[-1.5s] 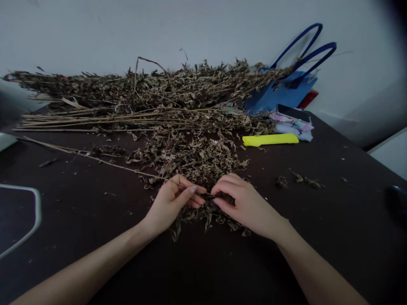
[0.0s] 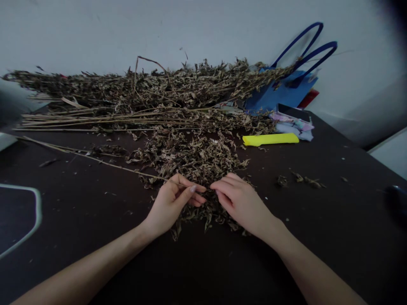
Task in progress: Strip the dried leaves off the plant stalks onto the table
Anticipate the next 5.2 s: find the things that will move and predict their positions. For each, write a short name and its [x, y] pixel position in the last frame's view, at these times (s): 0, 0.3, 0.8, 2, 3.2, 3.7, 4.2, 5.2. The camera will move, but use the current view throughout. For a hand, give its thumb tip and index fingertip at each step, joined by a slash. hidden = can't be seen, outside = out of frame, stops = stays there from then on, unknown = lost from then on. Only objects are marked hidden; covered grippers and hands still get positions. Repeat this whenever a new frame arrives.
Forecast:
left hand: [198, 187]/[197, 189] [199, 187]/[198, 189] [198, 186]/[197, 187] [200, 190]/[200, 192] [196, 186]/[198, 189] [199, 189]/[201, 194] [200, 192]/[203, 197] [198, 185]/[199, 191]
right hand: [220, 191]/[211, 193] [219, 191]/[209, 191] [219, 190]/[210, 193] [205, 198]/[204, 192] [215, 191]/[206, 193] [214, 192]/[205, 196] [216, 186]/[210, 198] [232, 175]/[222, 173]

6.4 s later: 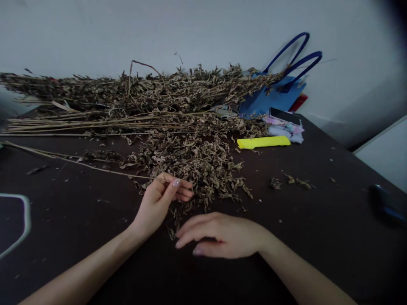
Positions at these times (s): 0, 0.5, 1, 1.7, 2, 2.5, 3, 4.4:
thin dried plant stalk: [118, 173] [112, 171] [114, 172] [123, 166] [123, 166] [118, 167] [116, 170] [109, 170]
left hand: [180, 181]/[180, 186] [182, 182]/[180, 187] [188, 188]/[190, 193] [185, 185]/[189, 191] [186, 186]/[190, 192] [191, 192]/[193, 197] [190, 191]/[191, 197] [185, 188]/[190, 194]
right hand: [198, 251]/[179, 252] [244, 212]/[240, 222] [224, 187]/[217, 187] [208, 201]/[202, 199] [204, 205]/[200, 195] [204, 202]/[199, 205] [195, 201]/[197, 202] [208, 202]/[196, 198]

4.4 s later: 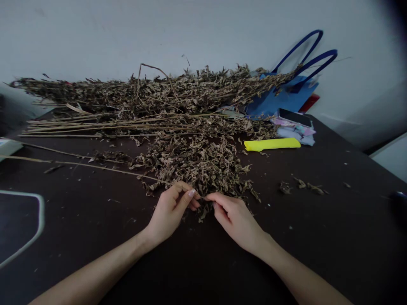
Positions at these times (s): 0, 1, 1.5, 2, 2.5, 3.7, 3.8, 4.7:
thin dried plant stalk: [121, 171] [119, 164] [120, 163] [122, 162] [121, 163] [115, 153] [115, 152] [117, 148]
left hand: [194, 191]/[198, 196] [199, 197]/[201, 204] [195, 192]/[199, 198] [199, 196]/[202, 204] [198, 196]/[201, 203] [201, 199]/[201, 206] [197, 192]/[197, 196] [201, 199]/[200, 196]
right hand: [217, 205]/[204, 201] [212, 208]/[204, 207] [212, 209]/[205, 211] [217, 208]/[209, 214] [217, 206]/[206, 207] [209, 212]/[208, 224] stops

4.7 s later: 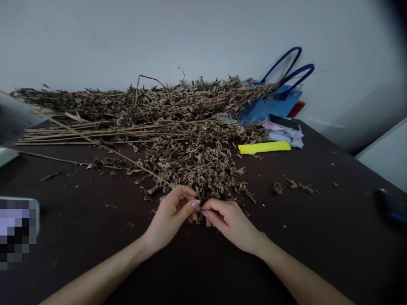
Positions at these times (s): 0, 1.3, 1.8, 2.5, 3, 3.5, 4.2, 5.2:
thin dried plant stalk: [118, 153] [129, 164] [127, 161] [126, 159] [120, 158] [133, 163] [133, 163] [121, 161]
black and blue utility knife: [390, 206] [390, 206] [325, 169] [291, 150] [253, 138] [246, 140] stops
left hand: [198, 200]/[197, 198] [197, 198]/[198, 209] [196, 196]/[197, 207] [195, 197]/[196, 207] [192, 194]/[194, 204] [197, 200]/[198, 209] [195, 198]/[198, 210] [189, 191]/[191, 200]
right hand: [206, 213]/[205, 222] [273, 163]/[267, 159] unknown

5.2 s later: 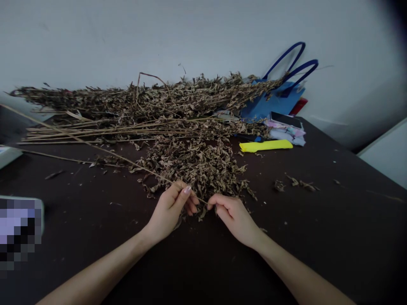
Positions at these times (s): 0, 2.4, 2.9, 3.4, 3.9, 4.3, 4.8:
leafy dried plant stalk: [105, 164] [105, 164] [86, 165] [93, 164] [106, 165] [130, 173] [108, 170]
left hand: [192, 188]/[194, 197] [187, 186]/[190, 187] [127, 165]/[133, 163] [128, 166]/[133, 166] [147, 161]/[152, 158] [178, 186]/[185, 182] [150, 165]/[154, 159]

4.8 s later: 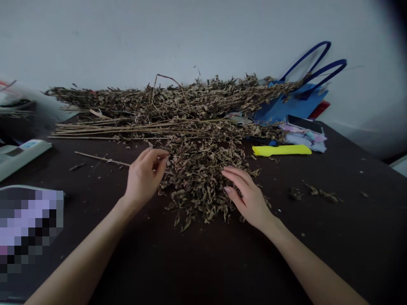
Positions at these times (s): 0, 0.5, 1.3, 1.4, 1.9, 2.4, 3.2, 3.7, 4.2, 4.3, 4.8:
leafy dried plant stalk: [127, 165] [120, 163] [170, 173] [170, 173] [172, 177] [172, 179] [189, 165] [187, 164] [182, 164] [181, 164] [185, 159]
left hand: [165, 163]/[169, 157] [159, 163]/[164, 162] [196, 190]/[202, 190] [198, 192]/[203, 192] [201, 199]/[207, 198] [203, 201]/[208, 198] [172, 166]/[174, 161] [124, 156]/[103, 154] [111, 153]/[106, 154] [113, 152]/[105, 156] [111, 152]/[106, 149]
right hand: [227, 188]/[221, 173] [220, 194]/[214, 180] [226, 191]/[218, 178] [231, 186]/[223, 177] [234, 188]/[225, 180] [221, 214]/[221, 215] [229, 199]/[230, 204] [228, 200]/[229, 205] [226, 201]/[227, 206] [227, 201]/[228, 206] [230, 199]/[232, 204]

